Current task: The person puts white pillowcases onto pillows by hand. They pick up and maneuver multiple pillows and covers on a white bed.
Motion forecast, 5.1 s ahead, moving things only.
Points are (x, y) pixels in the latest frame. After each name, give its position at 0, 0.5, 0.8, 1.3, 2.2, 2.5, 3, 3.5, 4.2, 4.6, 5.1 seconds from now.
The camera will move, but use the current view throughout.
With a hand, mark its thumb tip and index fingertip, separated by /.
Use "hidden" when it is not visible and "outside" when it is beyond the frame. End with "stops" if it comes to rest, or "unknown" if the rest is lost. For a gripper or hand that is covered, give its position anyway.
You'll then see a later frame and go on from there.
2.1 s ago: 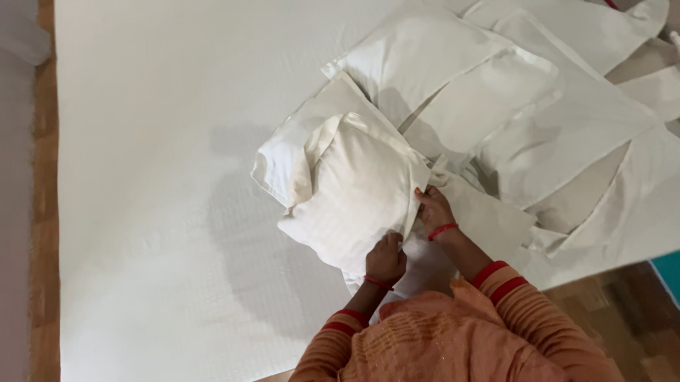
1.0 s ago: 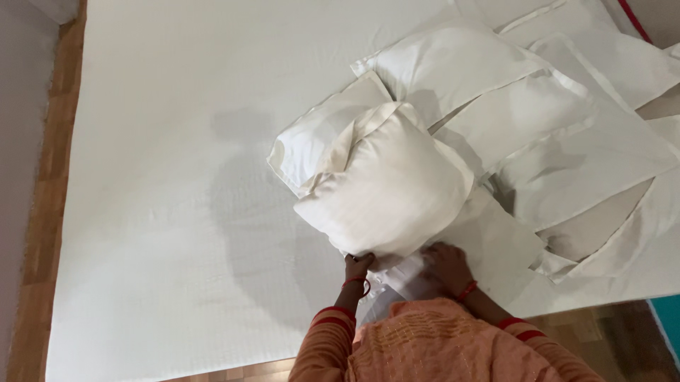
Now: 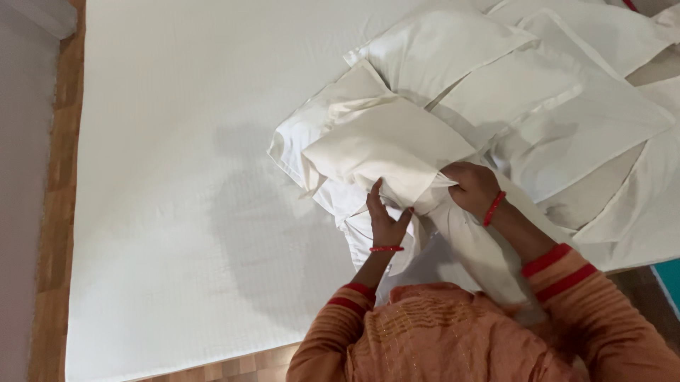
white pillowcase: (380, 151) (383, 158) (381, 160) (378, 157) (379, 171) (385, 180) (378, 189) (356, 211) (344, 222) (344, 236) (352, 251)
off-white bare pillow: (459, 231) (445, 241) (440, 249) (464, 213) (478, 225) (492, 240) (489, 244) (498, 232) (493, 223) (485, 224) (495, 234)
left hand: (411, 211)/(382, 181) (389, 222)/(369, 205) (377, 220)/(364, 220) (388, 202)/(382, 192) (401, 231)/(400, 217) (412, 249)/(412, 240) (422, 246)/(408, 227) (414, 249)/(411, 240) (445, 206)/(434, 181) (437, 207)/(434, 206) (442, 254)/(447, 247)
right hand: (457, 186)/(441, 173) (443, 217)/(436, 195) (416, 227)/(409, 205) (406, 242)/(402, 199) (407, 247)/(403, 240) (453, 208)/(450, 200) (444, 219)/(442, 216) (424, 234)/(421, 234) (427, 260)/(421, 253) (437, 269)/(429, 262) (434, 234)/(437, 219)

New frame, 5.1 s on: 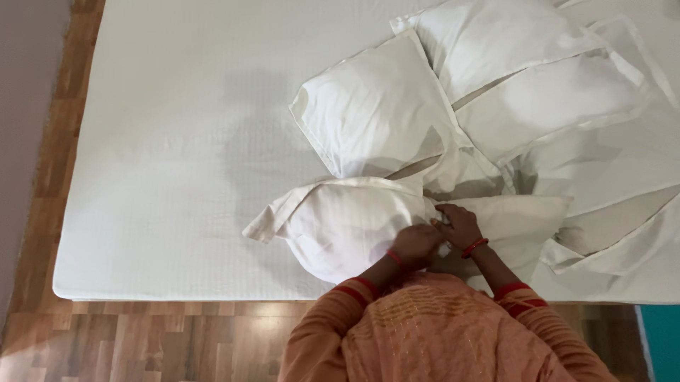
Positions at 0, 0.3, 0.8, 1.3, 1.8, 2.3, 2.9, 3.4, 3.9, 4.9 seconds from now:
white pillowcase: (345, 225) (338, 233) (343, 233) (378, 191) (360, 197) (380, 209) (365, 206) (373, 209) (346, 204) (386, 183)
off-white bare pillow: (494, 233) (495, 243) (503, 249) (513, 249) (504, 251) (505, 255) (502, 251) (502, 250) (494, 251) (515, 251)
left hand: (436, 243)/(443, 238) (421, 217)/(397, 194) (430, 201)/(422, 202) (476, 205)/(466, 199) (423, 193)/(411, 178) (307, 151)/(325, 152) (321, 148)/(309, 134) (366, 170)/(351, 151) (426, 207)/(427, 202) (457, 253)/(455, 230)
right hand: (432, 221)/(438, 207) (428, 246)/(426, 212) (428, 240)/(430, 223) (453, 224)/(460, 212) (424, 240)/(425, 217) (428, 242)/(427, 218) (423, 243)/(429, 216) (419, 240)/(421, 212) (417, 246)/(415, 223) (434, 222)/(444, 197)

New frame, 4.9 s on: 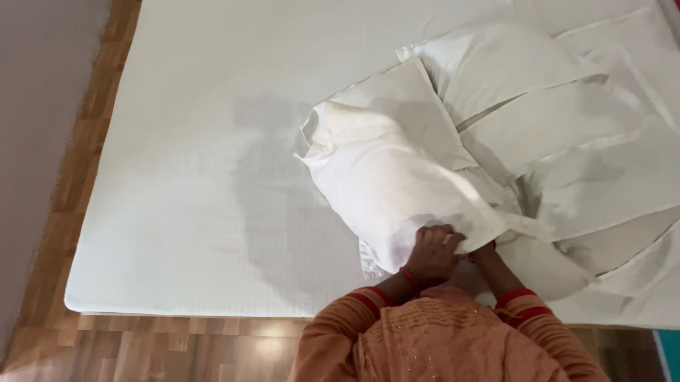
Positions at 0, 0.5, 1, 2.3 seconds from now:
white pillowcase: (395, 189) (391, 182) (386, 192) (505, 61)
off-white bare pillow: (521, 261) (513, 255) (510, 245) (491, 214)
left hand: (464, 258)/(462, 235) (418, 239)/(418, 230) (431, 269)/(424, 254) (395, 167)/(394, 155)
right hand: (441, 232)/(450, 208) (430, 257)/(442, 224) (441, 232)/(451, 214) (600, 102)/(586, 96)

